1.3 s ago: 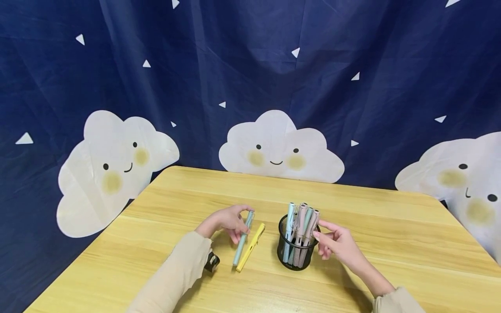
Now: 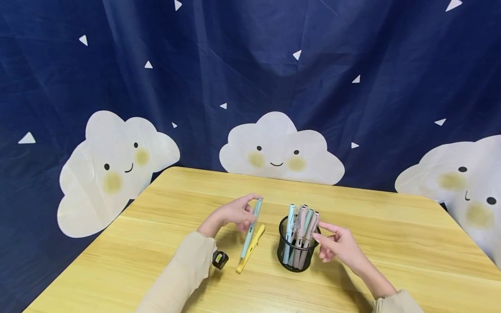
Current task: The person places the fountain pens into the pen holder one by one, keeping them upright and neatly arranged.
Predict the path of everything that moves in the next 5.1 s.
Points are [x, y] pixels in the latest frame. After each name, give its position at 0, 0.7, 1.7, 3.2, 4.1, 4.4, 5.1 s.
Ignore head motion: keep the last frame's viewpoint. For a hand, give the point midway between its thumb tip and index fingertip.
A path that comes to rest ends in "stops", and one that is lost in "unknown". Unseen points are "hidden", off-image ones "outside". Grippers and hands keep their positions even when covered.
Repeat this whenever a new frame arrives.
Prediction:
pale teal fountain pen: [251, 229] [260, 221] [269, 208] [282, 209] [285, 221] [285, 225] [289, 234]
left hand: [258, 211] [266, 201] [270, 187] [280, 187] [286, 200] [287, 203] [291, 210]

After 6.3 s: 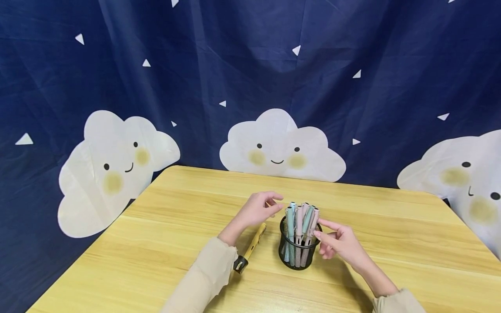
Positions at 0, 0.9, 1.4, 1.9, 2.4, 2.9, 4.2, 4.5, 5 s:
yellow fountain pen: [252, 246] [252, 246] [252, 246] [252, 246] [252, 246] [252, 246] [257, 239] [258, 234] [261, 227]
left hand: [283, 204] [268, 213] [265, 222] [263, 228] [261, 231] [262, 233] [263, 226] [265, 219] [269, 211]

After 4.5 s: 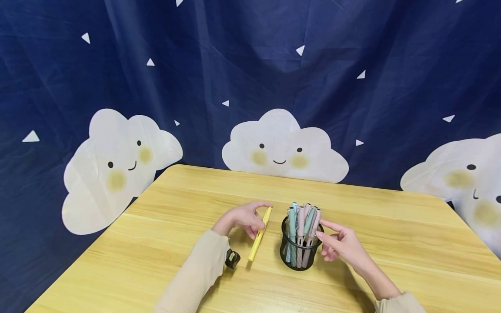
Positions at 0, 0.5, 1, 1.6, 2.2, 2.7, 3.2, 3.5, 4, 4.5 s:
yellow fountain pen: [260, 234] [263, 227] [268, 220] [275, 214] [281, 209] [288, 206] [290, 213] [289, 216] [289, 228] [295, 237]
left hand: [266, 219] [271, 211] [275, 201] [280, 193] [280, 187] [285, 185] [289, 194] [289, 195] [286, 204] [290, 214]

